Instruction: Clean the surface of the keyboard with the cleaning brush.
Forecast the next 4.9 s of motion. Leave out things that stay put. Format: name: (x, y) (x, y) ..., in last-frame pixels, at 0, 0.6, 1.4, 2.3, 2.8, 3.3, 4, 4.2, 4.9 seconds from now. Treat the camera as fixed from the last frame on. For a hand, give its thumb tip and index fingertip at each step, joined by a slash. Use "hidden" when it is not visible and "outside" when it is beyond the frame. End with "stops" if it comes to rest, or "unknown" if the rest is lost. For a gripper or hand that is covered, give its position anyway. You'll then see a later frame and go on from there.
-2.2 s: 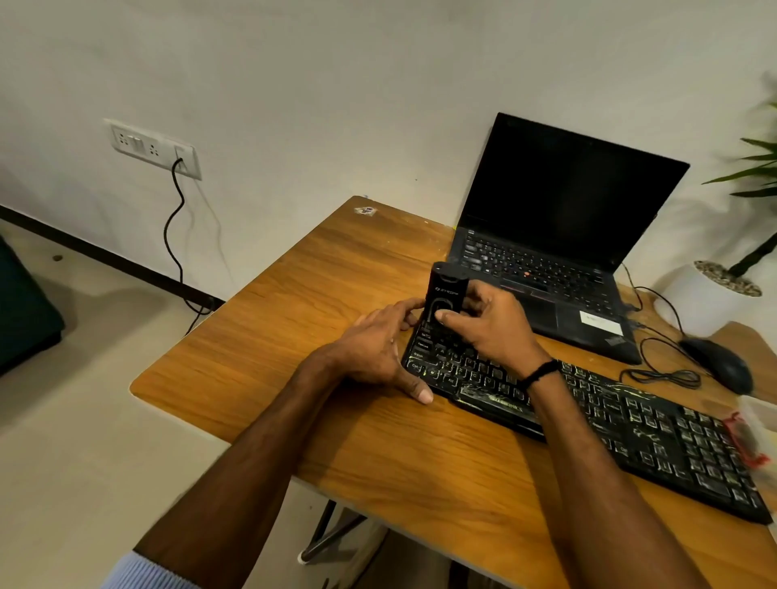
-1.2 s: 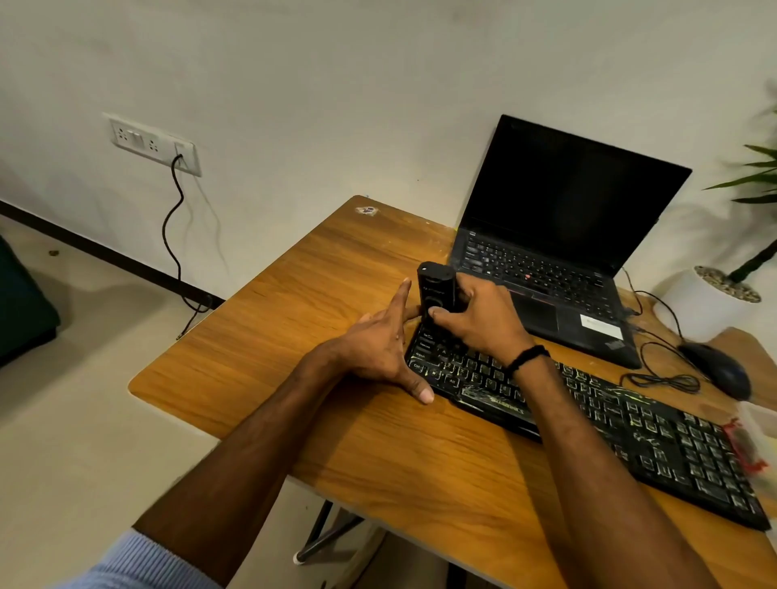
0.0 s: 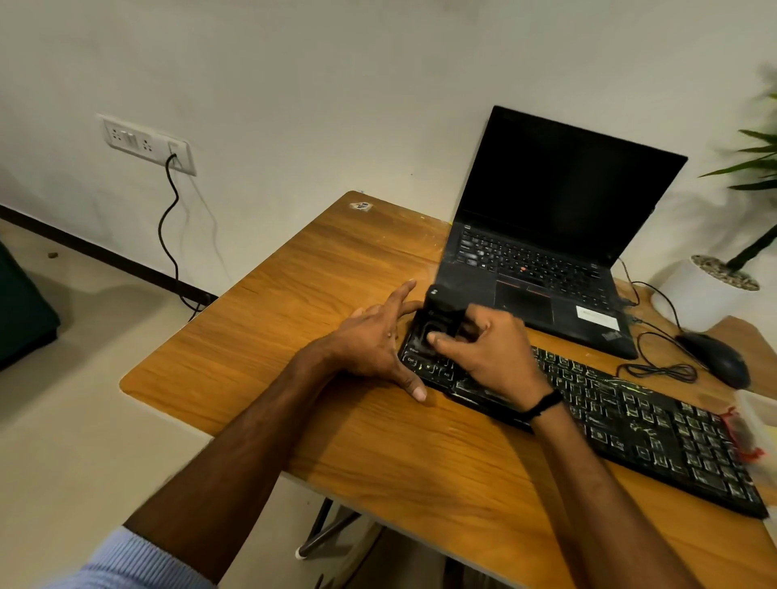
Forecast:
black cleaning brush: (438, 322) (418, 318) (414, 332) (457, 328) (466, 328) (428, 339) (454, 338) (424, 332) (425, 307)
right hand: (431, 340)/(436, 312) (410, 337)/(416, 317) (412, 350)/(413, 327) (447, 342)/(454, 318) (450, 342)/(467, 310) (419, 360)/(423, 329) (440, 362)/(446, 334) (415, 355)/(420, 335) (415, 327)/(426, 312)

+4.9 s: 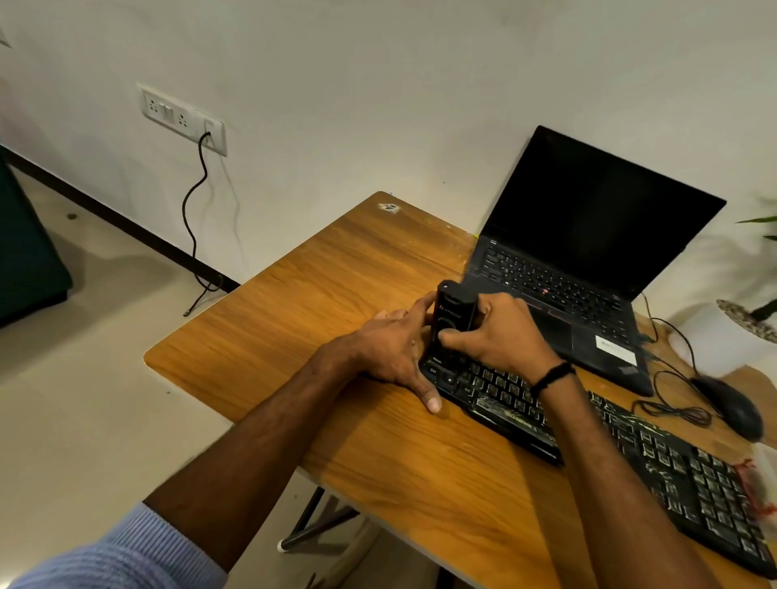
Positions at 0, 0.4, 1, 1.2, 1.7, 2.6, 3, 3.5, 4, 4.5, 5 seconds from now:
black cleaning brush: (453, 318) (463, 335) (445, 329) (507, 323) (479, 357) (503, 356) (495, 361) (493, 329) (492, 312) (510, 314) (523, 320)
left hand: (441, 412)/(445, 295) (439, 409)/(443, 289) (446, 410)/(445, 296) (446, 405)/(449, 300) (469, 418)/(461, 323) (467, 418)/(461, 325) (467, 418)/(461, 324) (470, 419)/(461, 323) (472, 420)/(457, 301) (473, 419)/(458, 304) (488, 431)/(477, 308)
right hand: (441, 337)/(453, 323) (449, 358)/(455, 341) (430, 348)/(440, 335) (493, 336)/(503, 320) (469, 372)/(475, 346) (485, 374)/(495, 348) (480, 381)/(487, 353) (478, 345)/(485, 329) (476, 322)/(485, 306) (498, 321)/(511, 302) (511, 325)/(527, 304)

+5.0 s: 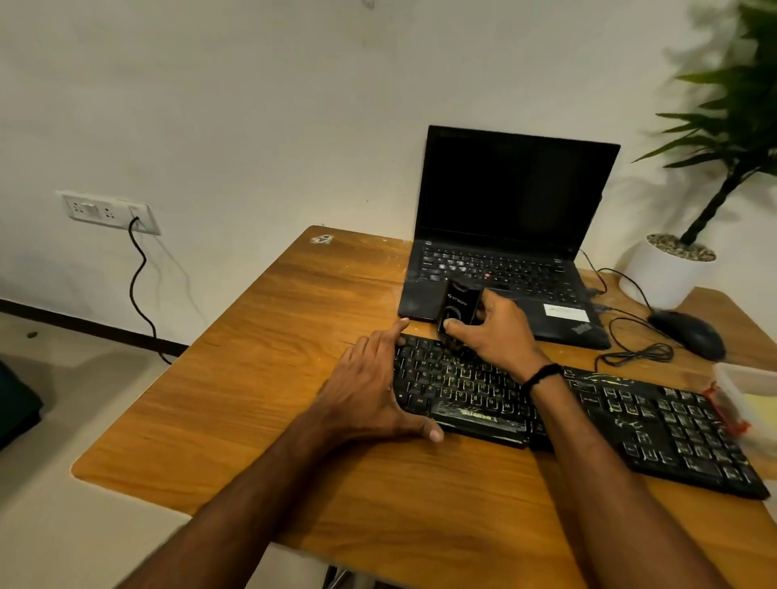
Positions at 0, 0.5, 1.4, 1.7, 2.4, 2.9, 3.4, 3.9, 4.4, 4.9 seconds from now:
black cleaning brush: (458, 313) (461, 321) (492, 309) (485, 309) (459, 322) (447, 324) (424, 347) (430, 351) (441, 325) (464, 339)
left hand: (444, 435)/(407, 315) (444, 435)/(401, 309) (463, 437)/(425, 312) (463, 436)/(422, 318) (457, 435)/(415, 313) (457, 433)/(414, 312) (457, 427)/(414, 314) (453, 427)/(410, 307) (454, 427)/(408, 305) (452, 426)/(413, 309)
right hand: (447, 322)/(459, 296) (452, 331)/(459, 308) (479, 317)/(489, 296) (468, 315)/(483, 296) (443, 335)/(451, 310) (433, 338)/(441, 312) (418, 360)/(417, 333) (427, 363)/(425, 335) (431, 339)/(437, 311) (450, 351)/(456, 323)

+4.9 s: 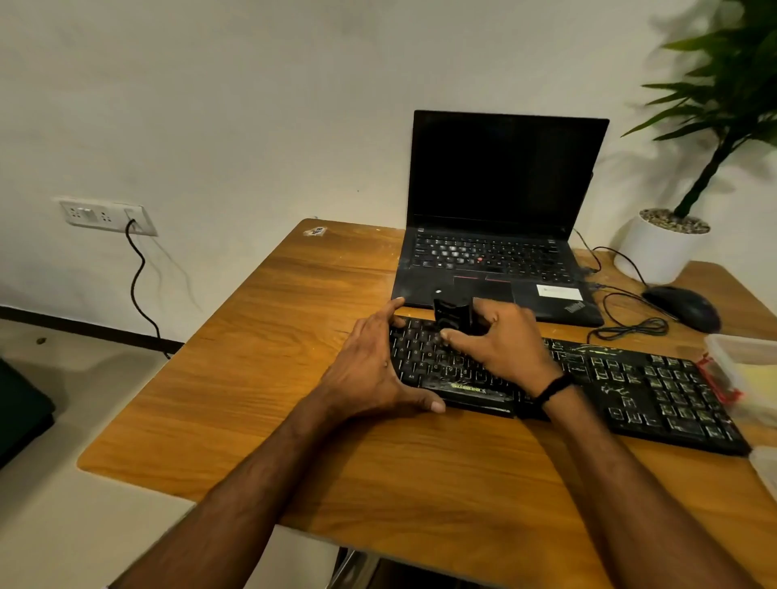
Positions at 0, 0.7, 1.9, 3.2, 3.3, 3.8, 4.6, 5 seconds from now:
black cleaning brush: (453, 322) (445, 332) (446, 331) (480, 326) (458, 333) (434, 340) (449, 305) (411, 310)
left hand: (443, 408)/(402, 295) (446, 405)/(404, 297) (443, 405)/(405, 300) (445, 403)/(406, 301) (446, 403)/(406, 301) (445, 404)/(405, 302) (445, 403)/(403, 297) (448, 405)/(392, 283)
right hand: (440, 334)/(445, 306) (440, 356)/(436, 325) (439, 344)/(440, 316) (476, 350)/(473, 317) (455, 353)/(454, 320) (433, 360)/(433, 326) (440, 313)/(448, 288) (411, 322)/(413, 298)

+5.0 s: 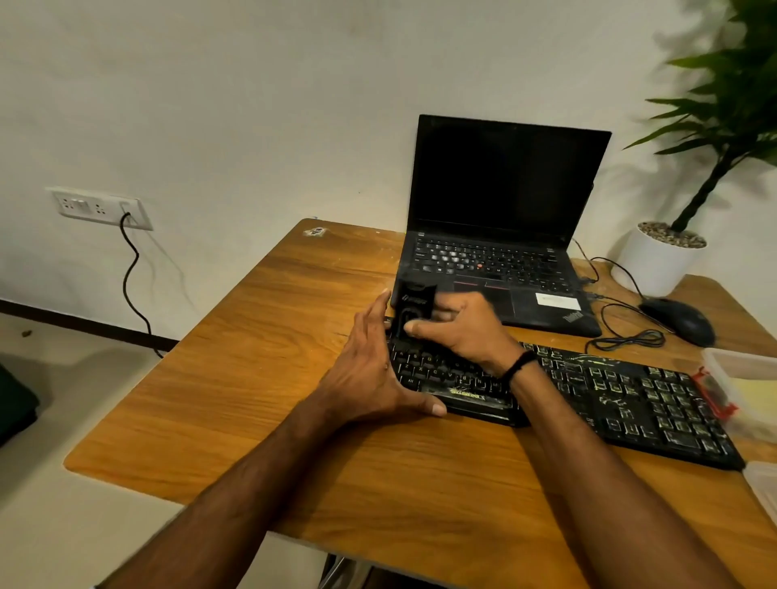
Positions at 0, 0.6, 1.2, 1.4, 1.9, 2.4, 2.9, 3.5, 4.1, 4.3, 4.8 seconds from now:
black cleaning brush: (412, 315) (449, 292) (445, 353) (442, 355) (442, 362) (463, 362) (474, 374) (514, 371) (518, 377) (510, 393) (528, 394)
left hand: (447, 412)/(393, 288) (447, 412)/(391, 287) (445, 418)/(414, 307) (443, 420)/(413, 309) (436, 425)/(413, 314) (436, 422)/(415, 315) (436, 418)/(421, 319) stops
right hand: (411, 327)/(414, 303) (442, 302)/(449, 286) (434, 372)/(439, 344) (430, 377)/(434, 348) (430, 388)/(433, 354) (451, 384)/(456, 354) (468, 394)/(472, 366) (500, 398)/(506, 373) (507, 404)/(512, 379) (501, 421)/(512, 395) (509, 427)/(521, 400)

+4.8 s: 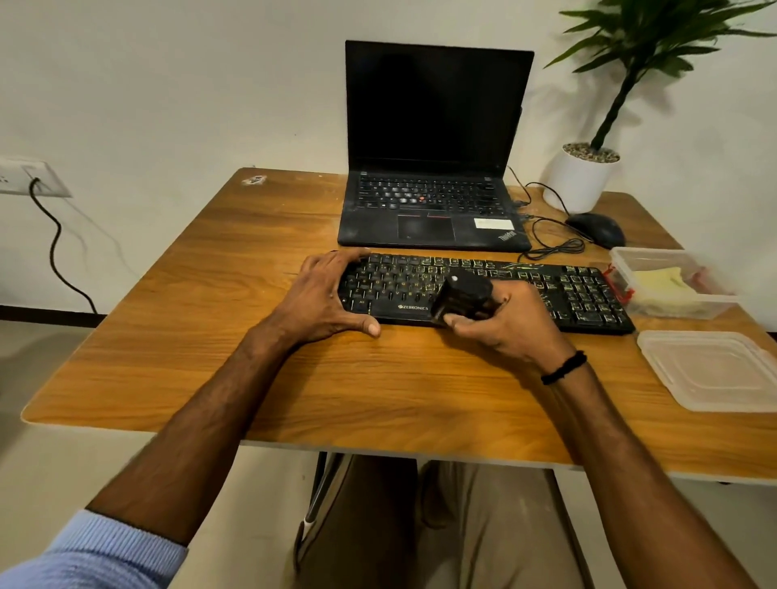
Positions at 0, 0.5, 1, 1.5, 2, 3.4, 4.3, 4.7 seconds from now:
black cleaning brush: (461, 296) (439, 298) (391, 272) (400, 284) (461, 289) (443, 221) (445, 256) (417, 253)
left hand: (382, 328)/(366, 249) (380, 329)/(364, 249) (381, 330)/(362, 244) (382, 331)/(361, 243) (380, 331)/(361, 243) (412, 313)/(398, 237) (404, 318)/(395, 243) (404, 320)/(392, 225)
right hand: (447, 327)/(455, 302) (433, 319)/(437, 299) (382, 295)/(383, 270) (396, 304)/(394, 281) (453, 319)/(456, 295) (433, 226)/(436, 217) (439, 274)/(437, 251) (412, 274)/(409, 251)

